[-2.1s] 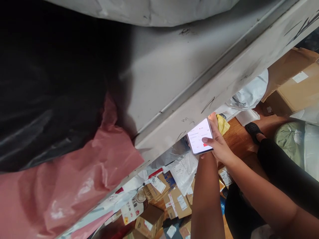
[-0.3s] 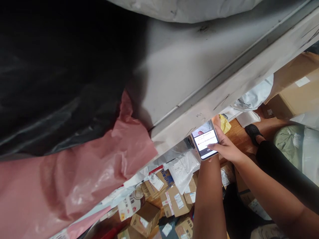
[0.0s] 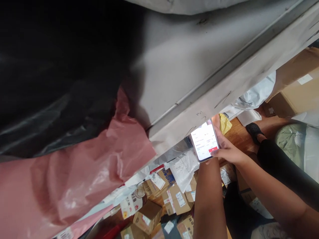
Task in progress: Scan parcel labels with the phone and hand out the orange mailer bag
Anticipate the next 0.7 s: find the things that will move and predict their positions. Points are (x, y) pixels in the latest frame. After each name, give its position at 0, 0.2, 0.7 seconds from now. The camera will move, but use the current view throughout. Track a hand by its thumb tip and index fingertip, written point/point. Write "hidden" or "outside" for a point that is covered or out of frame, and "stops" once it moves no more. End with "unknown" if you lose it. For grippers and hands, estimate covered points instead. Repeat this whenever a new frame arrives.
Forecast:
smartphone: (205, 141) (204, 145) (190, 166)
right hand: (207, 156)/(204, 122) (206, 158)/(204, 125) (195, 190)/(186, 148)

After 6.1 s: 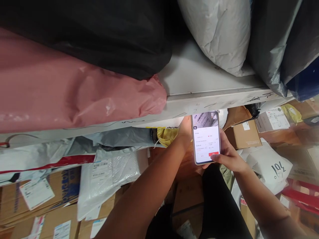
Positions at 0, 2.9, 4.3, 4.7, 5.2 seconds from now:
smartphone: (206, 137) (195, 153) hidden hidden (215, 238)
right hand: (208, 159)/(209, 126) (200, 173)/(197, 148) unknown

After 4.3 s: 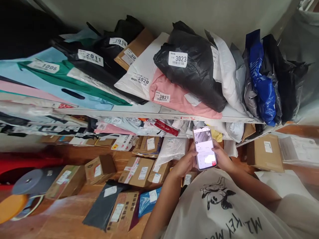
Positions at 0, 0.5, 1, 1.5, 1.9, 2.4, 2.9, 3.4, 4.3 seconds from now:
smartphone: (205, 147) (208, 147) (222, 151) (225, 137) (231, 128) (233, 129) (233, 129) (233, 129) (237, 152)
white padded mailer: hidden hidden hidden (217, 126) (213, 127) (212, 128) stops
left hand: (199, 152)/(203, 138) (202, 151)/(207, 138) (211, 142)/(214, 138) (214, 123)/(217, 120) (207, 121)/(210, 120) (202, 122)/(206, 121) stops
right hand: (210, 151)/(206, 143) (213, 156)/(208, 141) (228, 152)/(222, 143) (226, 143)/(221, 138) (227, 135)/(227, 129) (230, 137)/(229, 130) (231, 136)/(229, 130) (230, 137)/(229, 130) (243, 152)/(240, 148)

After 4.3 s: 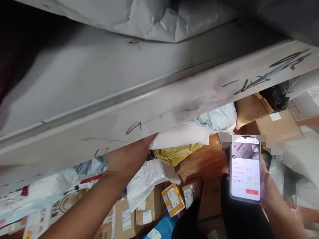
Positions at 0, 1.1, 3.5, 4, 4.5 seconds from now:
smartphone: (245, 169) (315, 220) (263, 136) (271, 141) (304, 177)
white padded mailer: (179, 137) (196, 137) hidden hidden hidden
left hand: (142, 138)/(158, 126) (171, 134)/(183, 125) unknown

